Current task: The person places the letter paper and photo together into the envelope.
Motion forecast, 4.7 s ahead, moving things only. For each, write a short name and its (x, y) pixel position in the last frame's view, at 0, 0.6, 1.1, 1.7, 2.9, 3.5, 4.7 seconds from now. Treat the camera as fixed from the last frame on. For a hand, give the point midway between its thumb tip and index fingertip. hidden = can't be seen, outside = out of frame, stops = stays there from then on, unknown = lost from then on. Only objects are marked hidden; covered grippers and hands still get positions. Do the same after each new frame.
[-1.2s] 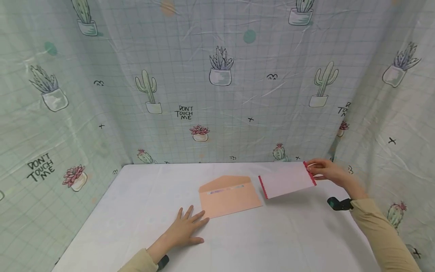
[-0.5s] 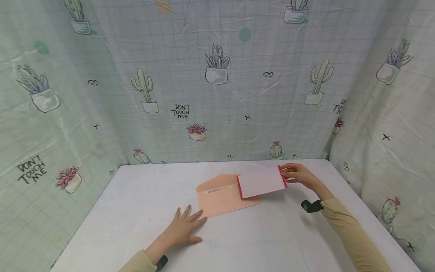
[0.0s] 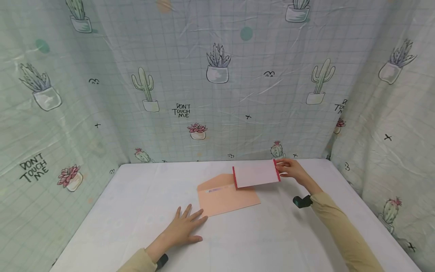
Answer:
pale pink letter paper with red edges: (256, 174) (256, 168) (256, 168) (253, 169) (239, 174) (230, 176) (224, 180)
right hand: (275, 165) (274, 158) (274, 158) (269, 158) (252, 162) (244, 165) (237, 170)

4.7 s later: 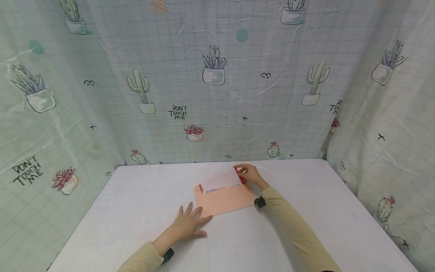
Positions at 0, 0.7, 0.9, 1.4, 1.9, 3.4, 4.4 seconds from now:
right hand: (234, 170) (234, 173) (235, 175) (236, 178) (237, 182) (219, 188) unknown

